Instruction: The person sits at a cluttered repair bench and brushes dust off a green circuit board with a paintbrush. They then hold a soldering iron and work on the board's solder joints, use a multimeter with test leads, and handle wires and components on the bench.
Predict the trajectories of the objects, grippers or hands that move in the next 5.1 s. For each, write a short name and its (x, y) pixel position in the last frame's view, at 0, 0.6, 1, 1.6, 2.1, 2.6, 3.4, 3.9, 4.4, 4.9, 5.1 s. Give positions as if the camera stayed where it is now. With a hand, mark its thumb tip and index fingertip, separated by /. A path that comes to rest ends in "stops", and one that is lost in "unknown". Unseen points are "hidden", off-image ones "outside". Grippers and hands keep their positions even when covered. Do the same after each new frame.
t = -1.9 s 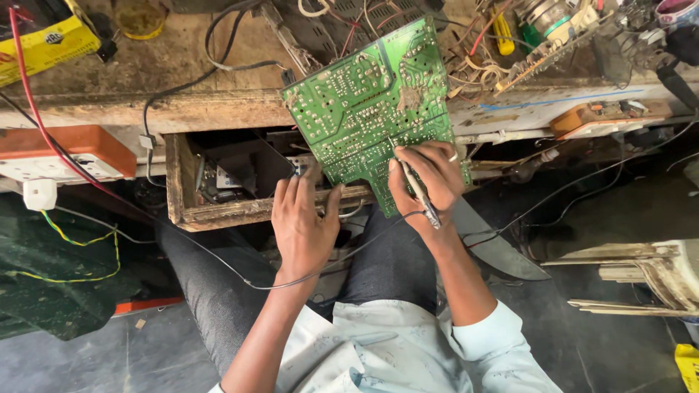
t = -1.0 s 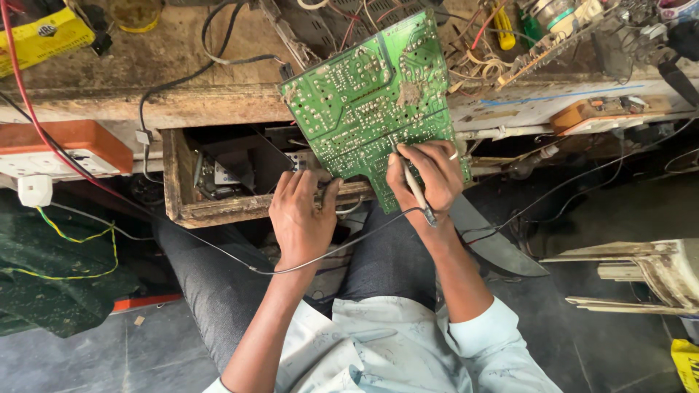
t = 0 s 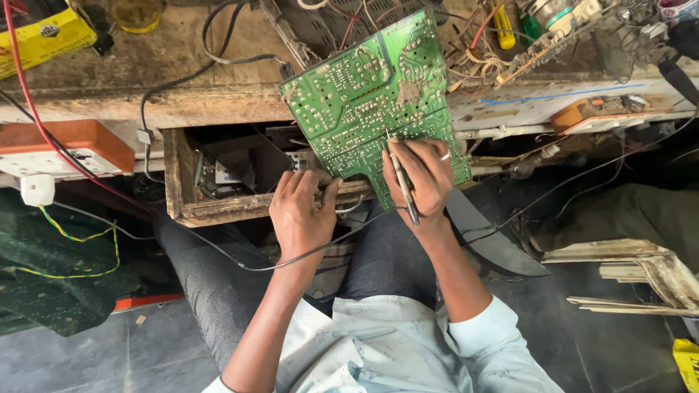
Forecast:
white-handled test probe with black lead: (404, 187) (411, 188) (408, 185) (406, 185) (426, 179) (441, 157) (439, 157) (420, 178) (425, 181) (414, 178) (414, 180)
right hand: (387, 150)/(394, 140) (392, 150)/(399, 141) (388, 149)/(395, 140) (387, 147)/(395, 137) (396, 146)/(402, 134) (398, 135)/(400, 129) (398, 137)/(400, 130) (391, 149)/(401, 137) (396, 153)/(401, 139) (391, 152)/(395, 136) (388, 148)/(397, 135)

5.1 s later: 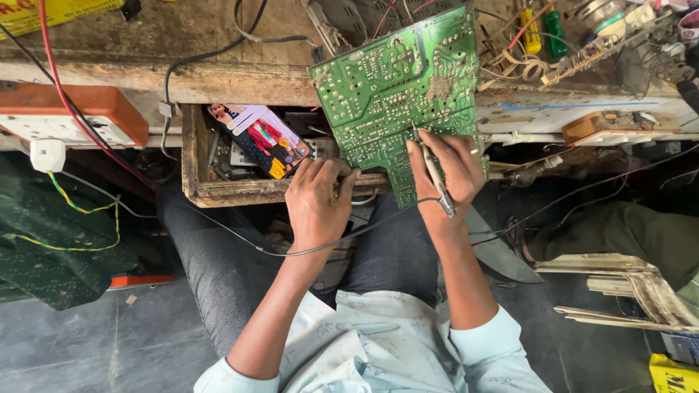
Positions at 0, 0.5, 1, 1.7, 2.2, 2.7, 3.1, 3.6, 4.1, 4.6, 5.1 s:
white-handled test probe with black lead: (436, 176) (435, 178) (433, 181) (432, 177) (439, 174) (431, 177) (434, 172) (429, 177) (449, 189) (440, 177) (438, 172)

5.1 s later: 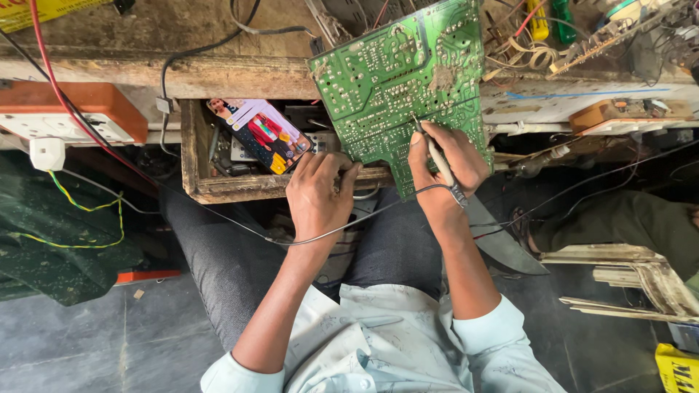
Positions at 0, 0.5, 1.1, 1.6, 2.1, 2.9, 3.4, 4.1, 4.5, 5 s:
white-handled test probe with black lead: (441, 166) (432, 168) (429, 168) (432, 168) (445, 162) (479, 169) (412, 276) (311, 245) (285, 234) (310, 273)
left hand: (357, 166)/(344, 168) (356, 165)/(343, 168) (356, 166)/(344, 169) (356, 166)/(343, 169) (356, 166)/(345, 168) (356, 165)/(344, 168) (338, 263)/(333, 249) (208, 189)/(217, 190) (235, 152)/(214, 125) (251, 223)/(269, 243)
right hand: (418, 134)/(427, 122) (409, 134)/(424, 124) (411, 130)/(426, 122) (413, 129)/(425, 120) (420, 126)/(428, 119) (431, 141)/(437, 127) (413, 287)/(421, 273) (301, 242)/(294, 243) (264, 213)/(252, 228) (336, 162)/(325, 167)

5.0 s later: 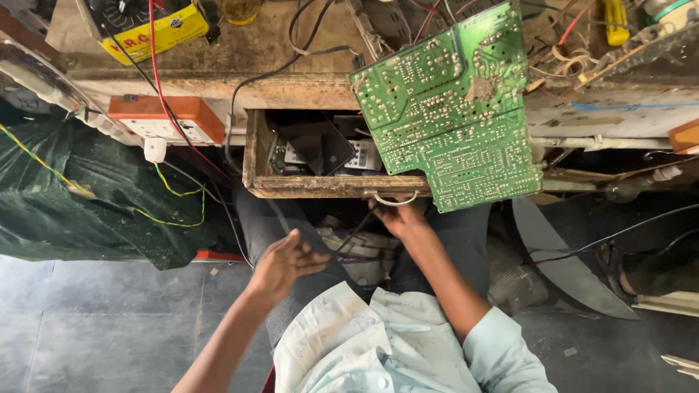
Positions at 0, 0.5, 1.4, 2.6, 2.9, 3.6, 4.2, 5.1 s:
white-handled test probe with black lead: (344, 271) (364, 312) (372, 290) (390, 273) stops
black power plug with cord: hidden hidden (347, 208) (195, 155) (193, 148) stops
left hand: (297, 218)/(311, 238) (308, 248)/(309, 250) (262, 335)/(271, 320) (189, 147)/(187, 149) (191, 144)/(188, 144) (195, 136)/(187, 143) (194, 149)/(184, 146) (201, 161)/(195, 157)
right hand: (382, 169)/(372, 174) (362, 320)/(348, 315) (368, 261)/(361, 263) (378, 273)/(372, 268) stops

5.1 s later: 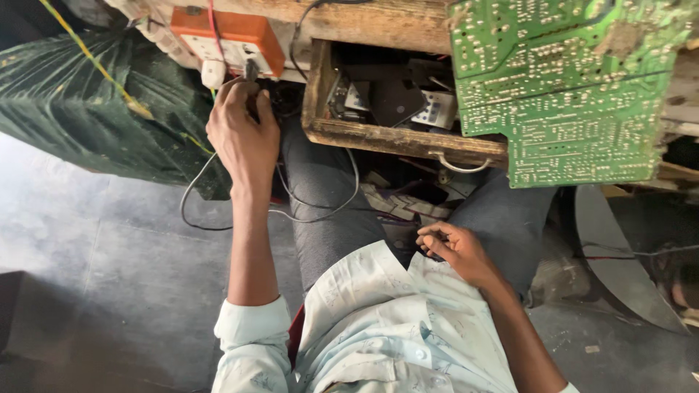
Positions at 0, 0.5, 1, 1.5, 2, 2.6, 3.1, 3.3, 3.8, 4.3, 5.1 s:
left hand: (260, 92)/(255, 87) (262, 101)/(257, 87) (260, 110)/(256, 88) (350, 154)/(347, 161) (420, 239)/(426, 229) (417, 238)/(423, 229) stops

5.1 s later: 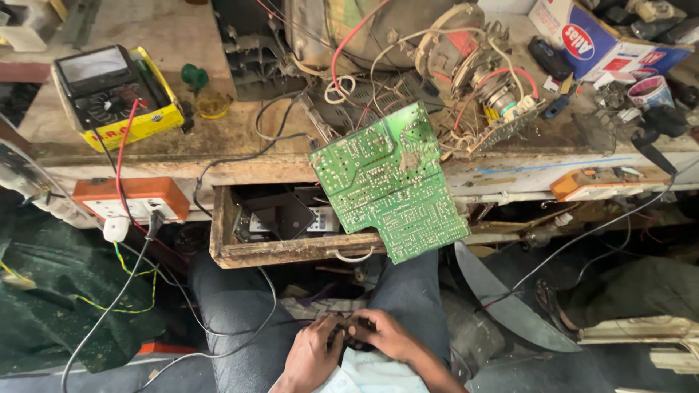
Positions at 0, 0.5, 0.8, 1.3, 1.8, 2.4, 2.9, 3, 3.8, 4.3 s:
white-handled test probe with black lead: (360, 325) (362, 320) (382, 312) (382, 310) (382, 309) (382, 308) (381, 309) (381, 309) (380, 310) (392, 309)
right hand: (346, 333)/(344, 328) (355, 319)/(350, 317) (373, 306)/(365, 299) (371, 303)/(364, 298) (371, 303)/(364, 297) (372, 303)/(364, 298) (371, 302)/(364, 298) (370, 302)/(364, 297) (369, 302)/(363, 298) (382, 300)/(377, 292)

